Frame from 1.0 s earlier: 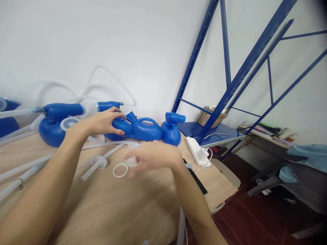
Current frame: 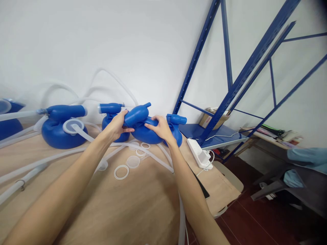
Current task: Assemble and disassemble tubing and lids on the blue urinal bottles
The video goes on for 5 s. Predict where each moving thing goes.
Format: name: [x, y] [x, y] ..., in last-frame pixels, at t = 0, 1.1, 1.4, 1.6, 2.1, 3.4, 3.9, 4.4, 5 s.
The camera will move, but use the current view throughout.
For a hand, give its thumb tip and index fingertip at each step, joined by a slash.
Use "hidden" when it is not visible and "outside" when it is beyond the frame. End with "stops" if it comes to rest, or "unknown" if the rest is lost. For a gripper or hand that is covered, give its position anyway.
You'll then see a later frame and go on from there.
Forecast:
blue urinal bottle: [148, 133] [155, 128] [157, 125] [160, 125] [148, 132] [139, 126] stops
blue funnel attachment: [136, 115] [166, 105] [171, 106] [181, 101] [156, 115] [149, 113] stops
long translucent tubing: [153, 156] [153, 156] [153, 156] [153, 156] [153, 156] [153, 156] [137, 137] [123, 142] [116, 139]
left hand: [130, 108]/[132, 113] [133, 107]/[123, 118] [129, 102]/[119, 112] [131, 106]/[117, 114] [128, 116]/[113, 118] [131, 114]/[127, 117] [115, 148]/[110, 152] unknown
right hand: [145, 124]/[151, 122] [167, 114]/[166, 111] [172, 112]/[172, 113] [176, 112]/[176, 111] [160, 124]/[159, 119] [147, 156]/[150, 147] [157, 140]/[156, 139] [156, 143]/[156, 143] [151, 141]/[151, 137]

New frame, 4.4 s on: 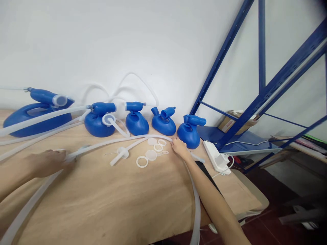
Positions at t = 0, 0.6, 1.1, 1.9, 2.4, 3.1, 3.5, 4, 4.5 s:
blue urinal bottle: [137, 124] [137, 124] [137, 124] [136, 122] [140, 119] [145, 136] [146, 138] [147, 138] [148, 140]
blue funnel attachment: [134, 106] [134, 106] [134, 106] [132, 106] [129, 98] [134, 111] [137, 113] [137, 114] [140, 115]
translucent round lid: [125, 106] [125, 106] [125, 106] [126, 107] [121, 101] [125, 117] [132, 119] [133, 120] [135, 123]
long translucent tubing: [143, 137] [140, 133] [141, 132] [120, 134] stops
translucent tube with cap: [132, 73] [132, 73] [132, 73] [133, 74] [127, 58] [134, 65] [134, 69] [138, 69] [138, 71]
right hand: [172, 141]/[172, 141] [167, 139]/[167, 135] [156, 149]/[155, 141] [139, 116]/[145, 111] [146, 109]/[148, 104] [146, 126]/[150, 102] [139, 129]/[146, 104] [139, 128]/[145, 106] [138, 128]/[147, 104]

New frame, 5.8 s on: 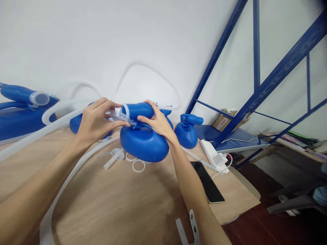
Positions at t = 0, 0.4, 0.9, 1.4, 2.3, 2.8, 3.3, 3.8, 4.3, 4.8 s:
blue urinal bottle: [145, 143] [147, 140] [143, 142] [151, 137] [157, 140] [157, 136] [155, 138] [146, 139] [152, 124] [149, 128]
blue funnel attachment: [140, 110] [142, 109] [140, 106] [150, 105] [144, 113] [151, 108] [147, 108] [137, 109] [120, 108] [99, 105]
translucent round lid: [118, 114] [118, 119] [122, 123] [126, 127] [135, 161] stops
white plastic ring: [126, 112] [128, 110] [124, 104] [136, 103] [129, 128] [125, 140] [136, 162] stops
translucent tube with cap: [142, 63] [147, 64] [148, 63] [156, 69] [143, 56] [149, 65] [156, 61] [130, 57] [138, 63] [136, 77]
left hand: [132, 120]/[121, 112] [125, 123]/[124, 116] [133, 121]/[134, 120] [135, 133]/[134, 134] unknown
right hand: [136, 117]/[141, 102] [139, 113]/[147, 100] [136, 110]/[147, 97] [146, 108]/[156, 97] [143, 119]/[148, 101] [150, 112]/[157, 98] [146, 114]/[153, 97] [141, 124]/[154, 93] [152, 114]/[152, 101] [152, 120]/[155, 114]

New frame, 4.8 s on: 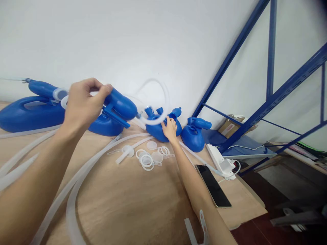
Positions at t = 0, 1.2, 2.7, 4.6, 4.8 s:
blue funnel attachment: [120, 105] [136, 108] [129, 113] [115, 112] [132, 129]
translucent tube with cap: [156, 81] [172, 100] [179, 99] [138, 123] [140, 123]
left hand: [110, 88]/[108, 96] [129, 91]/[128, 97] [118, 86]/[122, 101] [123, 94]/[115, 99] [141, 115]/[133, 119]
right hand: [162, 121]/[164, 116] [151, 118]/[151, 121] [144, 124]/[145, 117] [170, 122]/[169, 114] [169, 128]/[167, 120]

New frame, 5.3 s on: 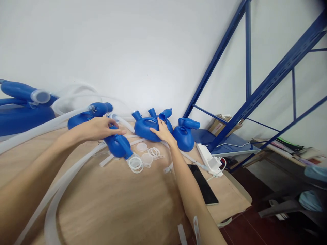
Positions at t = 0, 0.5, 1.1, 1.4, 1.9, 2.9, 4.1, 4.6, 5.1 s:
blue funnel attachment: [119, 144] [122, 124] [151, 113] [149, 116] [149, 116] [149, 116] [149, 116] [149, 116] [153, 118]
translucent tube with cap: [125, 124] [125, 124] [125, 124] [118, 101] [115, 102] [97, 90] [96, 89] [95, 87] [92, 86]
left hand: [126, 130]/[117, 133] [125, 118]/[118, 115] [156, 123]/[152, 117] [138, 114]/[142, 110] [140, 115]/[140, 117] [136, 113]/[131, 115] [131, 109]/[129, 111] [135, 101]/[128, 103] [140, 113]/[132, 118]
right hand: [150, 126]/[158, 117] [148, 134]/[155, 120] [150, 135]/[155, 121] [150, 136]/[154, 121] [150, 136]/[154, 122] [150, 135]/[154, 121] [151, 136]/[155, 121] [151, 136]/[154, 121] [155, 137]/[156, 122]

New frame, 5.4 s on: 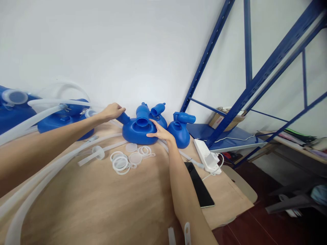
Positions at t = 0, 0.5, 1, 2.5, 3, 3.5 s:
blue urinal bottle: [139, 131] [141, 132] [141, 131] [133, 121] [129, 120] [129, 120]
blue funnel attachment: [143, 114] [144, 114] [140, 113] [132, 104] [128, 103] [128, 103]
translucent tube with cap: [69, 84] [69, 84] [69, 84] [49, 80] [53, 81] [53, 81]
left hand: [126, 110]/[121, 115] [132, 125]/[120, 129] [128, 135]/[125, 131] [52, 113]/[47, 109] [55, 114]/[60, 107] [57, 105]/[53, 105]
right hand: [146, 135]/[148, 118] [146, 132]/[148, 118] [148, 121]/[149, 116] [133, 111]/[137, 107] [80, 119]/[84, 116] [76, 118]/[82, 115]

